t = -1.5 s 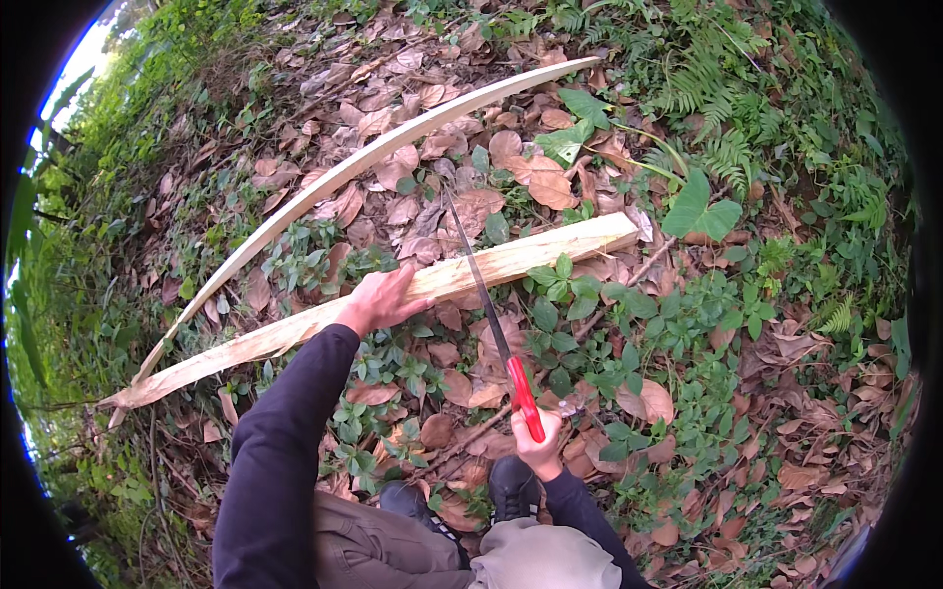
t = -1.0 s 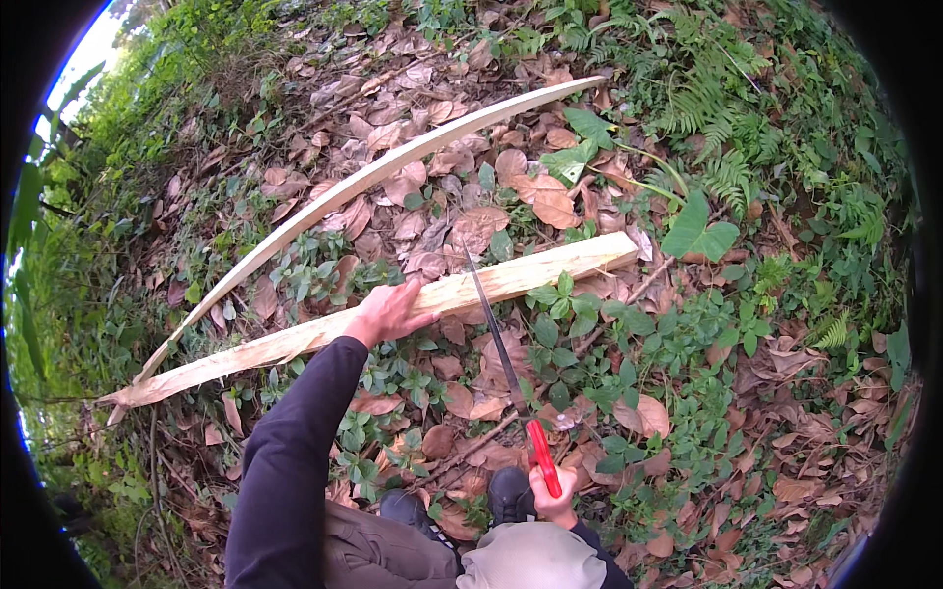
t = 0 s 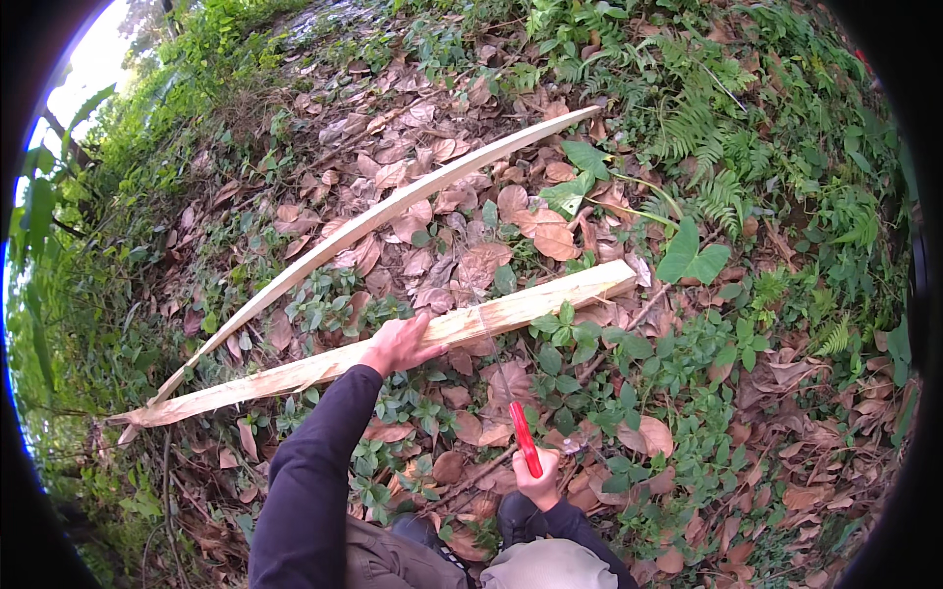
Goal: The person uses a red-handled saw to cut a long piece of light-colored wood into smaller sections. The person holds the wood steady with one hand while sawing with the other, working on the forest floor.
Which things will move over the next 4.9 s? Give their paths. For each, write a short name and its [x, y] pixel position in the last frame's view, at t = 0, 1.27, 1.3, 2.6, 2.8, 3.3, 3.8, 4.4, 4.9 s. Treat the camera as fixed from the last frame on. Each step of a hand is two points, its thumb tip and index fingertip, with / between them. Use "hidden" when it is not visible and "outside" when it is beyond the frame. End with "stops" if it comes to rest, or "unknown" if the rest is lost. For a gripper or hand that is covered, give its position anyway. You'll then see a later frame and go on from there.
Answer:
red-handled pruning saw: [511, 398] [519, 401] [524, 415] [529, 437] [527, 417] [543, 450] [537, 435] [525, 426] [534, 446]
right hand: [521, 464]/[526, 475] [529, 460]/[533, 471] [533, 474]/[537, 484] [532, 483]/[536, 492] [536, 483]/[539, 492] [547, 502]/[550, 512] [542, 484]/[542, 493] [532, 481]/[536, 492] [539, 493]/[542, 500]

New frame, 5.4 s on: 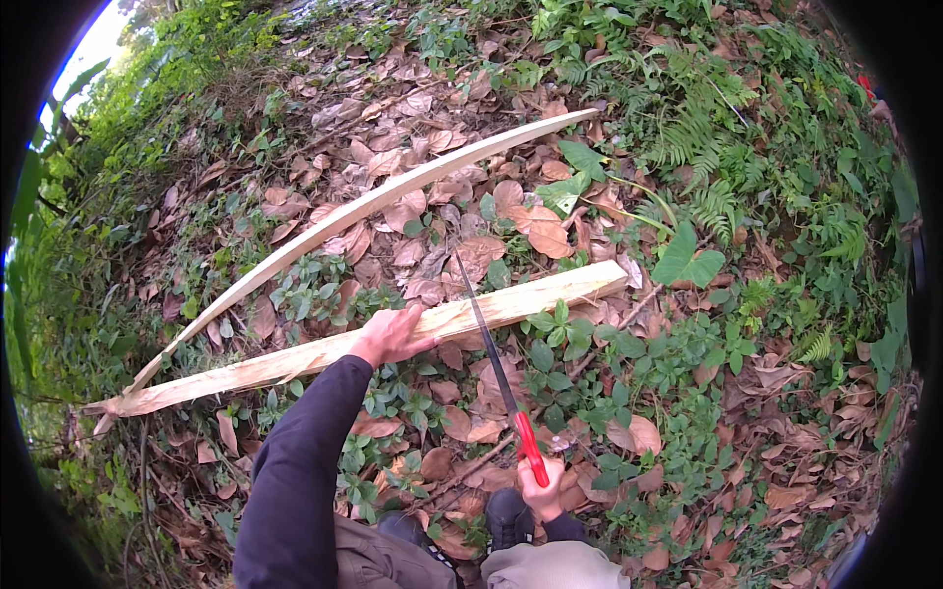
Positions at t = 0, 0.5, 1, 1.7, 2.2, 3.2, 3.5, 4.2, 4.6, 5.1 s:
red-handled pruning saw: [513, 408] [506, 397] [507, 413] [507, 402] [518, 439] [501, 397] [506, 398] [506, 396] [503, 390] [503, 404]
right hand: [522, 471]/[526, 480] [507, 463]/[518, 476] [512, 477]/[522, 490] [514, 467]/[525, 480] [520, 490]/[530, 503] [508, 458]/[518, 473] [508, 465]/[519, 478] [512, 463]/[519, 475] [508, 460]/[516, 473] [507, 470]/[518, 483]

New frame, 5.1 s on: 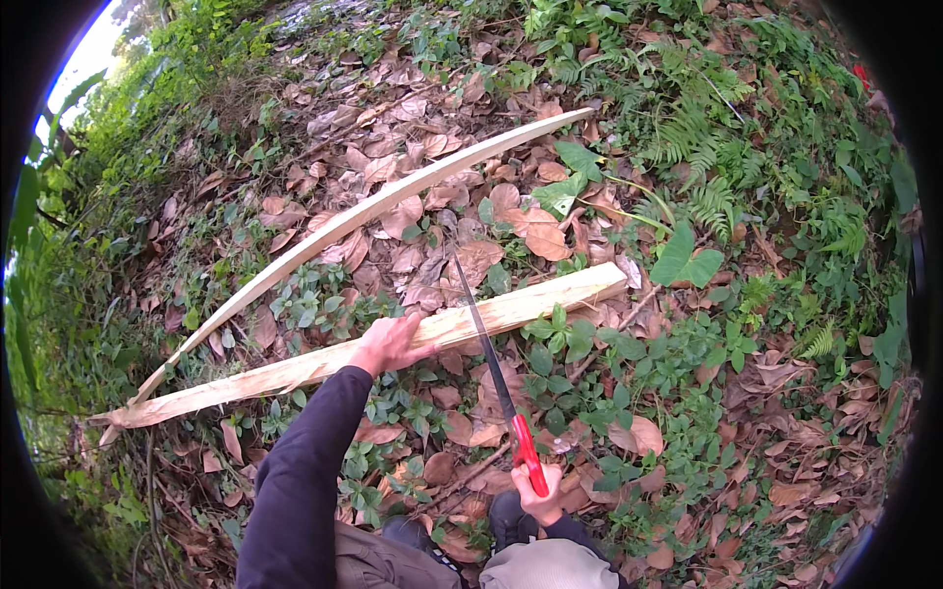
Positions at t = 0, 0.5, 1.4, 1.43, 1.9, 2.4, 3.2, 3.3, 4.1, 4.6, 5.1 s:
red-handled pruning saw: [510, 412] [518, 437] [507, 397] [508, 402] [518, 428] [511, 411] [507, 395] [514, 428] [515, 429] [518, 426] [513, 397]
left hand: [440, 351]/[413, 331] [442, 352]/[414, 332] [442, 351]/[415, 331] [441, 352]/[413, 332] [430, 319]/[418, 333] stops
right hand: [513, 478]/[525, 490] [519, 490]/[529, 501] [513, 462]/[523, 475] [513, 465]/[524, 479] [521, 482]/[532, 496] [517, 476]/[527, 487] [517, 463]/[526, 475] [518, 483]/[527, 493] [511, 480]/[526, 491] [522, 481]/[528, 490] [521, 456]/[530, 470]

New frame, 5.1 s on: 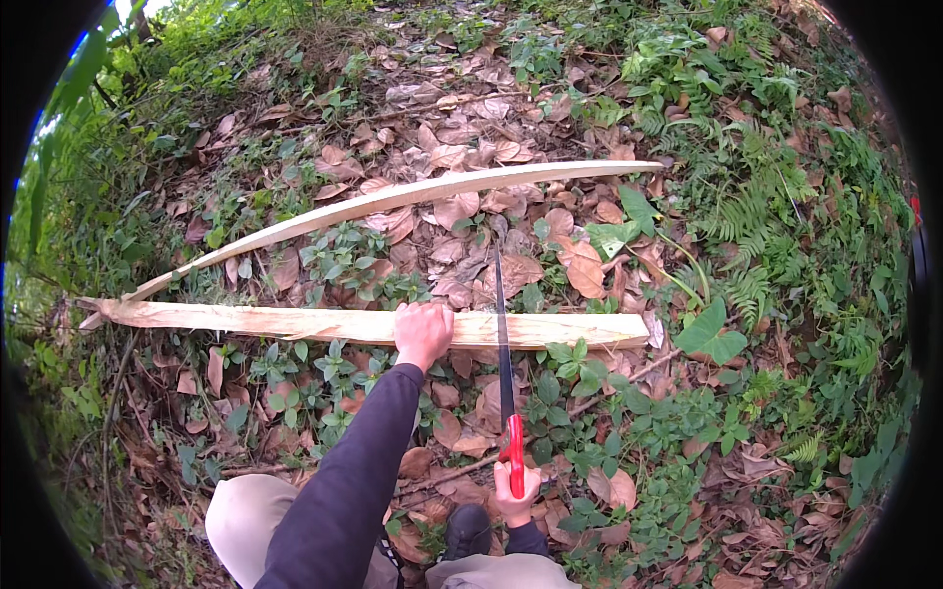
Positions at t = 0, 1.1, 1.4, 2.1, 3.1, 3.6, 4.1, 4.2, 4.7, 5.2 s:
red-handled pruning saw: [508, 412] [516, 412] [504, 423] [508, 412] [501, 435] [502, 419] [511, 454] [510, 414] [509, 443] [508, 435]
right hand: [498, 471]/[503, 487] [505, 470]/[512, 488] [490, 487]/[494, 504] [492, 479]/[498, 496] [486, 493]/[493, 509] [487, 477]/[491, 495] [496, 500]/[500, 512] [496, 478]/[500, 493] [495, 492]/[500, 509] [495, 481]/[500, 496]

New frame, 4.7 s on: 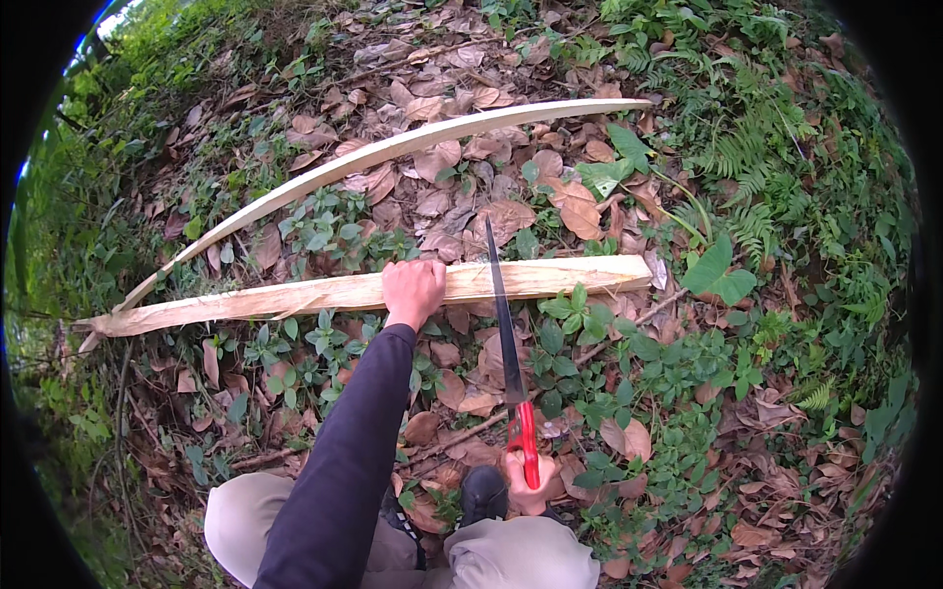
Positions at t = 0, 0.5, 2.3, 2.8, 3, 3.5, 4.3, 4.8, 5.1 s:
red-handled pruning saw: [517, 398] [515, 389] [522, 410] [535, 379] [545, 364] [550, 350] [562, 338] [564, 335] [605, 312]
thin pale wood strip: hidden hidden hidden hidden [432, 290] [428, 292] [423, 375] [421, 390] [408, 426]
left hand: [439, 265]/[426, 282] [440, 262]/[429, 279] [457, 269]/[429, 273] [467, 299]/[427, 263] [467, 292]/[423, 261] [461, 304]/[464, 288] [459, 377]/[477, 365] [421, 404]/[397, 389] [400, 455]/[370, 421]
right hand: [507, 451]/[513, 468] [506, 440]/[513, 456] [513, 469]/[522, 486] [535, 442]/[547, 459] [549, 433]/[561, 451] [553, 417]/[566, 439] [571, 399]/[580, 419] [577, 393]/[588, 411] [642, 321]/[669, 344]

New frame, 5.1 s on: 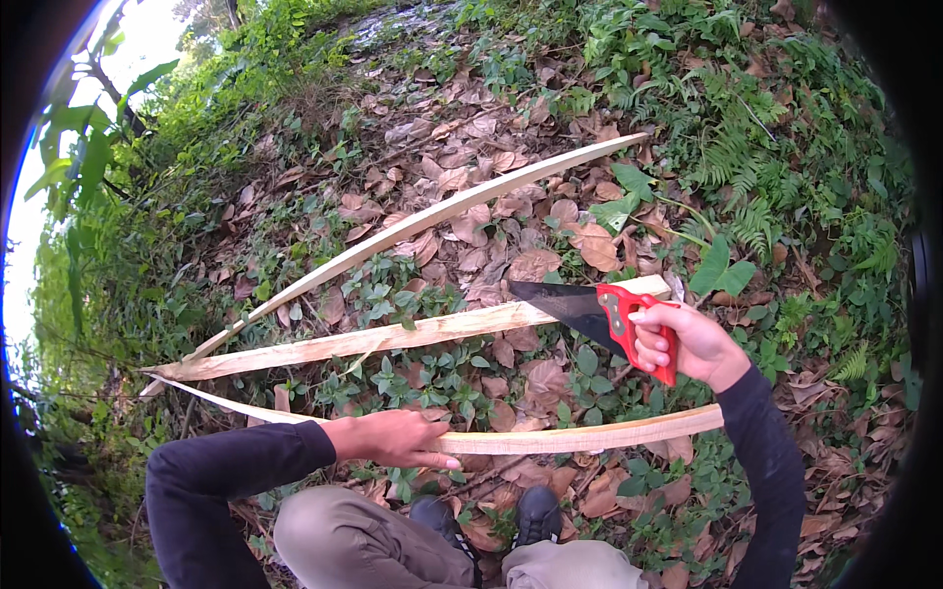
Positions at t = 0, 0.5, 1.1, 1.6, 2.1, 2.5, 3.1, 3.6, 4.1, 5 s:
red-handled pruning saw: [607, 314] [821, 145] [890, 358] [623, 431] [595, 430] [572, 423] [568, 412] [565, 411] [557, 408] [553, 422]
thin pale wood strip: [464, 443] [424, 364] [435, 66] [434, 162] [375, 252] [361, 176] [387, 189] stops
left hand: [456, 458]/[430, 436] [411, 400]/[368, 371] [468, 77]/[415, 94] [523, 136]/[518, 118] [366, 271]/[351, 261] [353, 180]/[333, 184] [495, 344]/[483, 303] [491, 326]/[477, 311] [482, 303]/[475, 317] [482, 309]/[475, 323]
right hand: [639, 315]/[666, 330] [865, 199]/[878, 245] [875, 444]/[866, 457] [620, 506]/[626, 514] [587, 495]/[597, 502] [572, 490]/[581, 498] [565, 474]/[571, 481] [558, 471]/[564, 476] [553, 468]/[559, 474] [548, 467]/[556, 478]

